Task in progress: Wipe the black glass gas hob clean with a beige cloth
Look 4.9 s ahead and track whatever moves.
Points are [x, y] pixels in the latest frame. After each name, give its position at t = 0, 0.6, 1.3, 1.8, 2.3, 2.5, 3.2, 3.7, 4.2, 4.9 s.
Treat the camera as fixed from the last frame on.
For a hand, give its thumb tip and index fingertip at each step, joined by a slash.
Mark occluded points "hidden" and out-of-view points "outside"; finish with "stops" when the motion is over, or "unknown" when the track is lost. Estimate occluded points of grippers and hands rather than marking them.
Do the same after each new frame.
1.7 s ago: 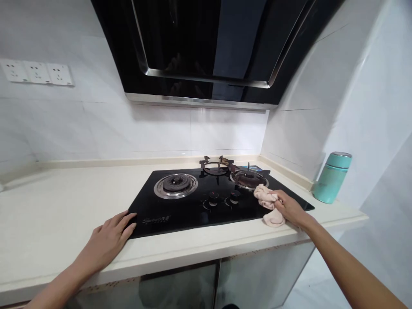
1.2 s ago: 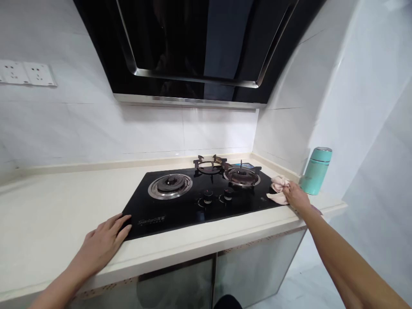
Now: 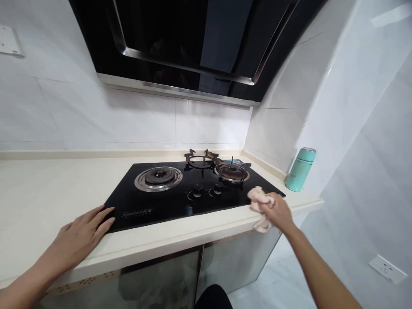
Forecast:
beige cloth with purple print: [261, 206] [244, 210] [138, 257] [158, 228] [170, 214] [179, 214] [234, 220] [223, 224] [220, 220] [171, 228]
left hand: [99, 225]/[114, 218] [110, 226]/[119, 217] [111, 225]/[117, 214] [114, 224]/[119, 212] [112, 224]/[115, 213] [112, 224]/[117, 213] [111, 224]/[115, 212] [111, 225]/[117, 213] [111, 226]/[119, 216] [113, 223]/[115, 209]
right hand: [261, 203]/[264, 202] [240, 214]/[245, 213] [126, 253]/[133, 246] [175, 195]/[175, 191] [148, 205]/[155, 193] [160, 209]/[165, 195] [227, 210]/[226, 204] [214, 209]/[213, 205] [208, 200]/[209, 197] [148, 203]/[153, 201]

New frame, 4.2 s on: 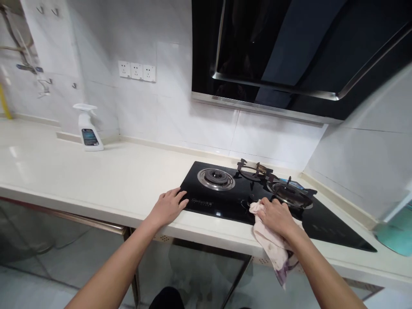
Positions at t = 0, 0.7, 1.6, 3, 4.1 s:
beige cloth with purple print: [271, 236] [224, 223] [204, 217] [120, 184] [153, 212]
left hand: [185, 202]/[188, 196] [187, 200]/[187, 190] [207, 224]/[203, 197] [136, 179]/[128, 176] [156, 203]/[160, 201]
right hand: [262, 211]/[262, 208] [209, 194]/[211, 194] [225, 212]/[221, 207] [226, 227]/[226, 215] [223, 220]/[226, 210]

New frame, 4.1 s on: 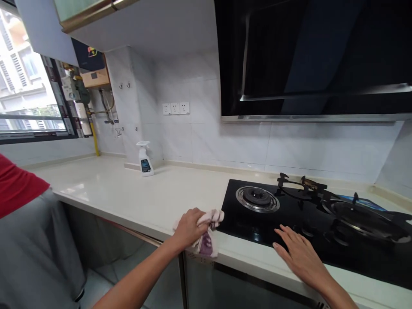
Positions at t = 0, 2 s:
beige cloth with purple print: [203, 232] [231, 211]
left hand: [205, 223]/[208, 220] [239, 210]/[233, 202]
right hand: [275, 245]/[275, 232] [288, 258]/[284, 246]

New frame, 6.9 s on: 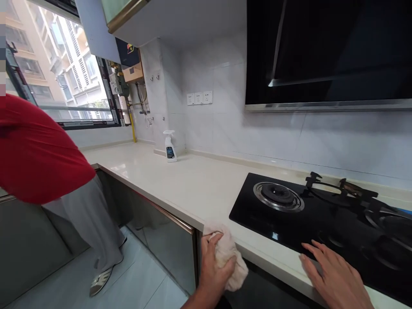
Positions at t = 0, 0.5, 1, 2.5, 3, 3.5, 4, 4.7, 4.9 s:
beige cloth with purple print: [225, 255] [206, 204] [243, 238] [244, 212] [298, 237] [291, 225] [275, 225] [305, 238] [349, 258]
left hand: [229, 257]/[223, 236] [219, 208]/[215, 201] [266, 250]/[256, 237] [222, 198]/[225, 199] [227, 204]/[228, 204] [230, 207]/[229, 205] [230, 203]/[230, 204] stops
right hand: [304, 259]/[302, 247] [303, 256]/[301, 245] [304, 254]/[302, 243] [228, 216]/[230, 202] [295, 243]/[293, 229] [290, 219]/[286, 210] [259, 227]/[263, 218] [309, 250]/[300, 232] [371, 283]/[348, 254]

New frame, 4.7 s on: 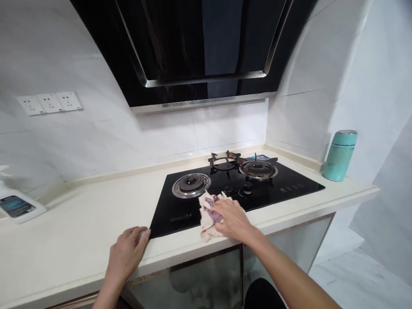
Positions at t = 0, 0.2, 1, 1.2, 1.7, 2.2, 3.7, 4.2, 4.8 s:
beige cloth with purple print: [214, 215] [236, 210] [255, 207] [204, 231] [206, 235] [292, 207] [185, 245] [254, 223] [223, 234]
right hand: [218, 222]/[210, 212] [247, 216]/[235, 207] [256, 217]/[254, 207] [199, 252]/[201, 234] [204, 259]/[200, 237] [299, 220]/[288, 200] [184, 261]/[175, 246] [258, 233]/[250, 217] [218, 242]/[209, 231]

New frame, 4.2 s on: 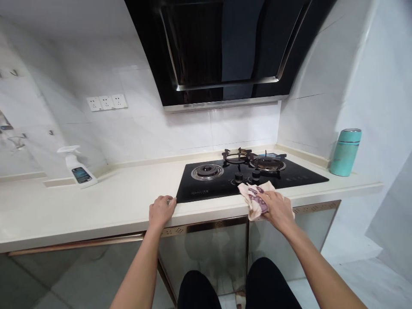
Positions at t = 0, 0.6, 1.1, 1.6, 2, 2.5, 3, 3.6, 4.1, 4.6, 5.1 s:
beige cloth with purple print: [259, 201] [232, 205] [187, 201] [210, 203] [232, 202] [196, 211] [141, 221] [222, 209] [207, 213] [138, 222] [204, 212]
left hand: [174, 199]/[173, 200] [176, 197]/[174, 199] [172, 199]/[172, 199] [197, 192]/[197, 186] [250, 202]/[242, 191] [201, 213]/[197, 203] [142, 217]/[138, 211] [233, 224]/[229, 203] [207, 229]/[206, 210] [132, 237]/[137, 215] [206, 227]/[209, 204]
right hand: [262, 209]/[256, 196] [228, 210]/[221, 202] [192, 193]/[188, 185] [229, 198]/[221, 192] [245, 184]/[240, 183] [242, 190]/[240, 191] [240, 192]/[239, 191] [241, 192]/[240, 191] [242, 192]/[240, 191] [241, 192]/[238, 190] [237, 188]/[238, 191]

